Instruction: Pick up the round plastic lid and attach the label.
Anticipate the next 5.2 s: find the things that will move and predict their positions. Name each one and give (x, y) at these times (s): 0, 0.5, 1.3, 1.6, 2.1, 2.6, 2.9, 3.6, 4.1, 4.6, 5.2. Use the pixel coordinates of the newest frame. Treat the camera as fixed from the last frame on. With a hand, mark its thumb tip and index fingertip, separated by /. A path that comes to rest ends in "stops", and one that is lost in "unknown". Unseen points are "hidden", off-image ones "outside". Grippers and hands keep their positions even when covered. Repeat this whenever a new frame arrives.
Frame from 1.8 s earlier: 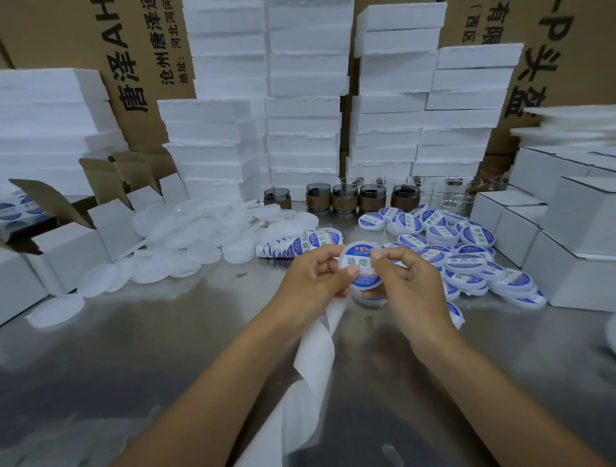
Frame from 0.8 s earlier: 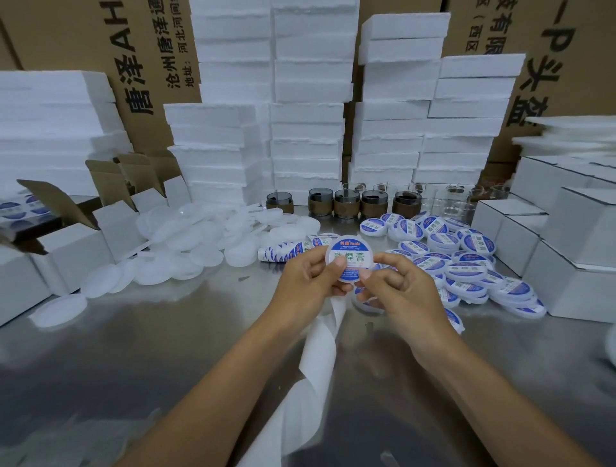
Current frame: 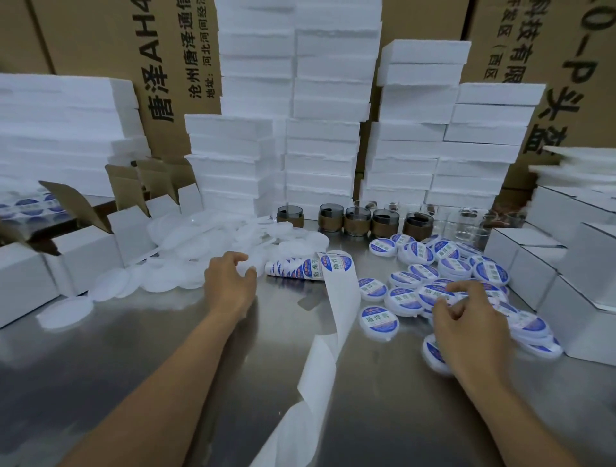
round plastic lid: hidden hidden (312, 257) (331, 267) (312, 283) (299, 289) (304, 292) (312, 303) (322, 312) (325, 315) (316, 309)
strip of labels on white backing: (318, 266) (318, 266) (318, 266) (318, 266) (318, 266) (325, 261) (335, 240) (347, 295) stops
round blue and white label: hidden hidden hidden hidden hidden hidden hidden (357, 319) (355, 310) (355, 311) (347, 311)
left hand: (249, 265)/(243, 256) (259, 262)/(242, 257) (296, 252)/(323, 266) (311, 254)/(345, 272) (323, 262)/(332, 260) (311, 273)/(315, 262) (310, 263)/(321, 267) (320, 275)/(333, 278) (348, 294)/(350, 303) (354, 293)/(361, 301) (344, 287)/(343, 293)
right hand: (441, 296)/(448, 286) (429, 296)/(429, 288) (380, 290)/(376, 279) (345, 264)/(341, 266) (344, 272)/(344, 273) (343, 251)/(354, 244) (352, 230)/(358, 207) (364, 309)/(367, 279) (356, 308)/(361, 280) (354, 314)/(358, 293) (360, 314)/(356, 307)

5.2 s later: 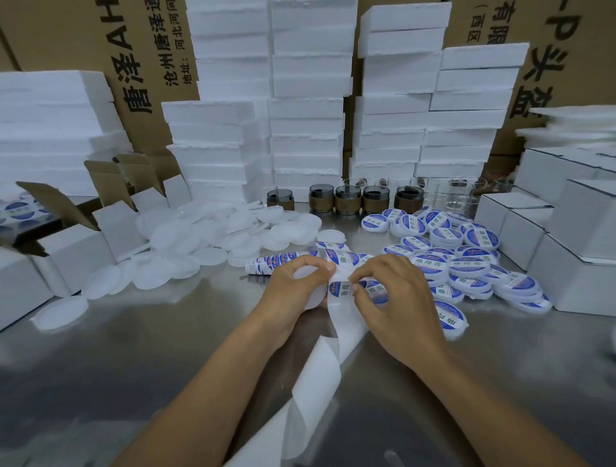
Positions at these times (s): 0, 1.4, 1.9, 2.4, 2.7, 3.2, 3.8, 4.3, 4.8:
round plastic lid: (311, 287) (326, 274) (330, 276) (333, 278) (333, 278) (336, 279) (343, 279) (341, 277) (358, 272)
strip of labels on white backing: (337, 270) (298, 253) stops
round blue and white label: (342, 286) (328, 273) (332, 276) (334, 278) (334, 278) (336, 279) (343, 279) (341, 277) (358, 272)
left hand: (337, 263)/(336, 269) (291, 226)/(343, 248) (299, 229)/(346, 252) (308, 231)/(352, 252) (337, 259)/(356, 254) (342, 284)/(360, 257) (357, 277)/(361, 252) (343, 256)/(357, 249) (355, 267)/(363, 262)
right hand: (354, 288)/(350, 282) (337, 274)/(341, 274) (340, 276)/(344, 276) (340, 273)/(343, 275) (341, 274)/(344, 277) (343, 275)/(346, 278) (360, 272)/(361, 279) (352, 261)/(347, 280) (367, 254)/(358, 268)

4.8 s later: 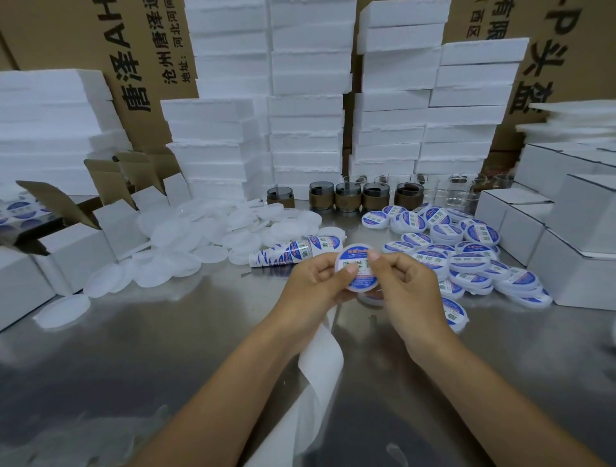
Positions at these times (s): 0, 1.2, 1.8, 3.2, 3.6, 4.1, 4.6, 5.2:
round plastic lid: (359, 268) (375, 252) (419, 247) stops
round plastic lid: hidden hidden hidden (338, 254) (341, 266) (300, 262) (286, 264) (306, 276)
strip of labels on white backing: (301, 249) (301, 249) (301, 249) (301, 249) (301, 249) (301, 249) (320, 251) (335, 260)
round blue and white label: (359, 268) (375, 252) (419, 246) stops
left hand: (355, 264)/(364, 258) (341, 262)/(340, 245) (243, 257)/(250, 247) (315, 236)/(337, 242) (333, 246)/(352, 254) (304, 242)/(317, 240) (291, 244)/(296, 242) (307, 239)/(328, 244)
right hand: (368, 250)/(359, 264) (383, 252)/(384, 238) (441, 252)/(448, 234) (352, 260)/(352, 252) (345, 270)/(341, 273) (363, 254)/(364, 249) (330, 243)/(338, 241) (344, 264)/(348, 233)

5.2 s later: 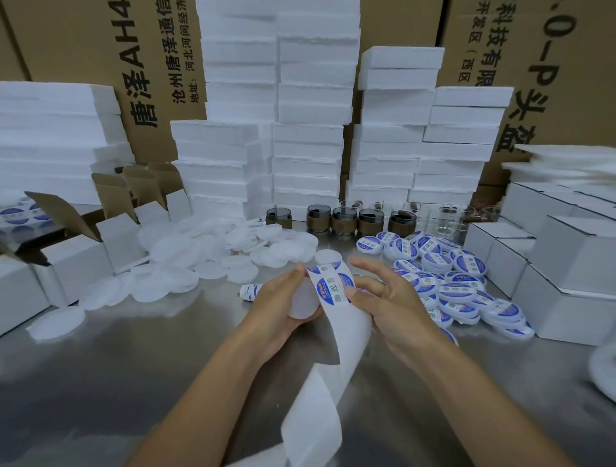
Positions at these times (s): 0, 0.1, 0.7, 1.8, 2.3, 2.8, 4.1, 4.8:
round plastic lid: (302, 299) (302, 298) (306, 308) (303, 306) (292, 302) (292, 281) (323, 297) (329, 304)
strip of labels on white backing: (332, 286) (334, 288) (331, 293) (331, 292) (327, 287) (265, 296) stops
round blue and white label: (335, 290) (338, 302) (334, 301) (332, 309) (394, 298) (340, 276) (324, 297) (329, 304)
left hand: (305, 263)/(325, 269) (305, 267)/(321, 271) (320, 279)/(328, 286) (324, 283)/(328, 290) (310, 280)/(311, 282) (267, 242)/(303, 251) (303, 256)/(342, 271) (336, 293)/(351, 281)
right hand: (340, 290)/(345, 260) (343, 300)/(346, 272) (332, 306)/(332, 277) (340, 310)/(342, 304) (374, 284)/(373, 292) (351, 281)/(353, 278) (330, 290)/(337, 292) (336, 291)/(347, 300)

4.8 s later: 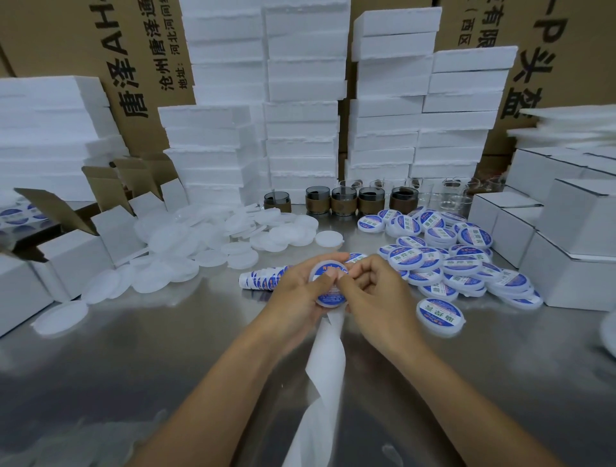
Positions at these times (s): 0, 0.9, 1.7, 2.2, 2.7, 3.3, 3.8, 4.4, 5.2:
round plastic lid: (329, 283) (320, 277) (334, 259) (336, 256) (399, 255) (421, 258) stops
round plastic lid: hidden hidden hidden hidden hidden hidden (243, 258) (252, 256) (264, 233)
round blue and white label: (329, 283) (320, 277) (334, 259) (336, 256) (399, 255) (421, 257) stops
left hand: (336, 272)/(351, 259) (331, 261)/(339, 248) (333, 261)/(331, 252) (324, 255)/(330, 250) (312, 254)/(318, 245) (287, 251)/(292, 239) (230, 251)/(230, 243) (263, 257)/(249, 247) (242, 215)/(252, 236)
right hand: (336, 270)/(347, 278) (329, 270)/(321, 274) (341, 262)/(346, 257) (337, 266)/(345, 245) (408, 254)/(414, 239) (370, 271)/(363, 262) (355, 284)/(346, 276) stops

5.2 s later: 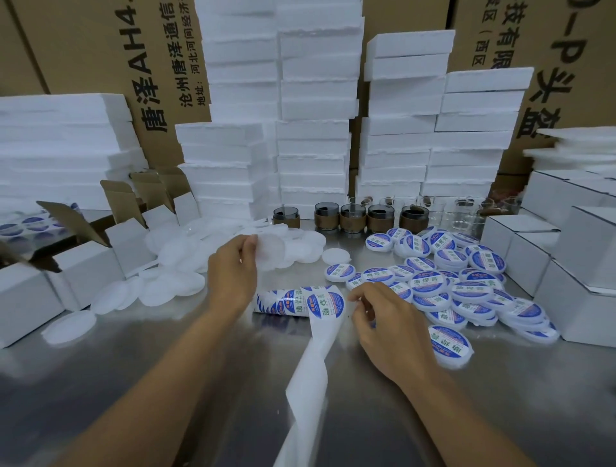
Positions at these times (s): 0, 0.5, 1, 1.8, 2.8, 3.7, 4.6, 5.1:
round plastic lid: (269, 251) (312, 267) (324, 278) (296, 293) (308, 310) (292, 300) (307, 290) (321, 297)
strip of labels on white backing: (308, 303) (308, 303) (308, 303) (328, 319) (334, 303) (319, 298) (317, 346) (317, 346)
round blue and white label: (325, 304) hidden hidden (329, 316) (339, 302) (328, 299) (328, 290) (323, 297)
left hand: (248, 233)/(257, 254) (296, 250)/(318, 275) (325, 258)/(349, 264) (301, 269)/(311, 267) (332, 284)/(337, 295) (318, 281)/(321, 287) (277, 248)/(326, 265) (287, 255)/(342, 274)
right hand: (357, 303)/(349, 297) (346, 270)/(323, 292) (336, 284)/(329, 290) (347, 297)/(349, 275) (337, 299)/(341, 272) (348, 303)/(340, 299) (334, 284)/(338, 296) (328, 293)/(332, 294)

